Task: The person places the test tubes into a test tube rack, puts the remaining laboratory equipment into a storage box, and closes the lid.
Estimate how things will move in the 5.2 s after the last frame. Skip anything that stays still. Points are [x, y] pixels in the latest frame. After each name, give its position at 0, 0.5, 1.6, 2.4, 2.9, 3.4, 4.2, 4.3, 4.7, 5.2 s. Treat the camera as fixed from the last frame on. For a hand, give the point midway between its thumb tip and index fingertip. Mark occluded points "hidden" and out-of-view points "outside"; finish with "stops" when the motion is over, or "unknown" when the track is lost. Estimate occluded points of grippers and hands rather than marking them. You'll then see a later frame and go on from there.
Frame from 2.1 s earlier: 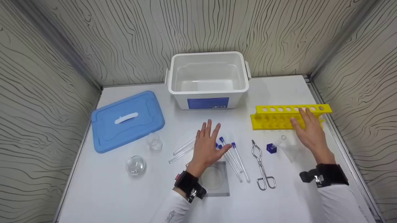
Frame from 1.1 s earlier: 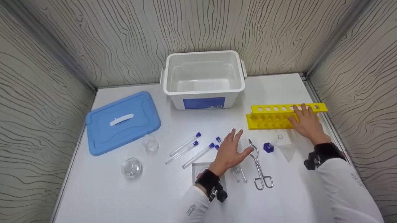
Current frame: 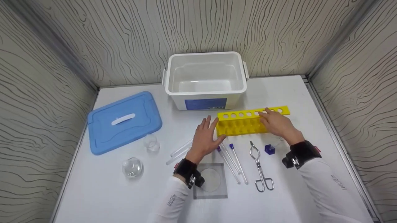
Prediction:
yellow test tube rack: [252, 122] [233, 123] [223, 121] [212, 128] stops
clear test tube with blue cap: [185, 146] [185, 146] [185, 146] hidden hidden hidden [176, 140] stops
left hand: [226, 132] [218, 129] [207, 125] [194, 132] [194, 133] [187, 133] [182, 143] [181, 143] [180, 144] [181, 148]
right hand: [264, 121] [245, 124] [256, 119] [243, 126] [244, 129] stops

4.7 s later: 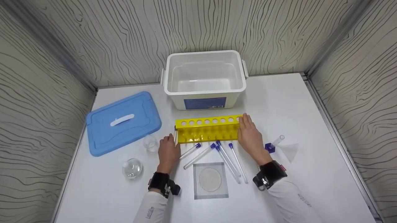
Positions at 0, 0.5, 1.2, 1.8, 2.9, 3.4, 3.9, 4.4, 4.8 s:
clear test tube with blue cap: [176, 140] [176, 140] [171, 134] [167, 119] [180, 114] [181, 118] [182, 122] stops
left hand: [180, 144] [182, 147] [178, 140] [175, 126] [187, 119] [187, 123] [187, 125] [186, 123] [182, 125]

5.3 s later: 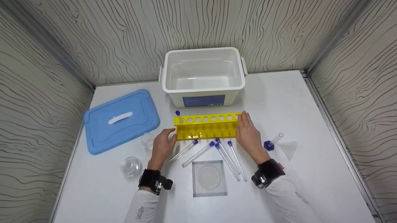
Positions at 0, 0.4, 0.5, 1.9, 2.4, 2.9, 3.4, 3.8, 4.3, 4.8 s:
clear test tube with blue cap: [238, 161] [238, 161] [238, 161] [238, 161] [238, 160] [237, 155] [234, 132] [224, 120] [205, 113] [196, 114]
right hand: [242, 126] [242, 126] [243, 125] [239, 153] [239, 159] [238, 153] [236, 133] [227, 121] [211, 117] [200, 117]

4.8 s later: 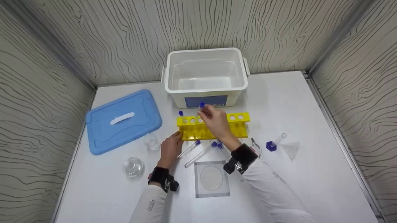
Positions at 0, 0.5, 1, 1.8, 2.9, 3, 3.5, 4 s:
clear test tube with blue cap: [198, 115] [194, 119] stops
right hand: [203, 117] [198, 120] [198, 122] [210, 121] [231, 145] [232, 147] [232, 154] [233, 156]

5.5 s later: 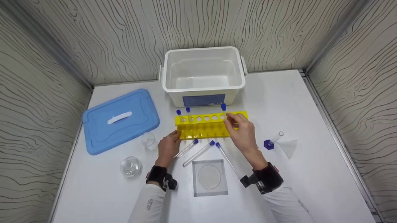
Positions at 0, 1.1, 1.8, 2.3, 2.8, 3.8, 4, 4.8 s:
clear test tube with blue cap: [226, 121] [205, 112] [200, 120] stops
right hand: [229, 123] [210, 115] [204, 121] [204, 122] [205, 121] [221, 125] [223, 134] [225, 153]

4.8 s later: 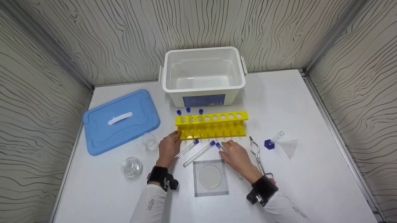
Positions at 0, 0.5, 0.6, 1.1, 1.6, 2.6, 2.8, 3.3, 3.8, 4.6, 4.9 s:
clear test tube with blue cap: [230, 162] [228, 160] [228, 160] [229, 159] [229, 156] [224, 121] [223, 118] [219, 112] [212, 112] [207, 121] [207, 121]
right hand: [225, 153] [227, 158] [227, 158] [228, 158] [228, 154] [228, 122] [227, 119] [224, 112] [219, 113] [212, 120] [213, 120]

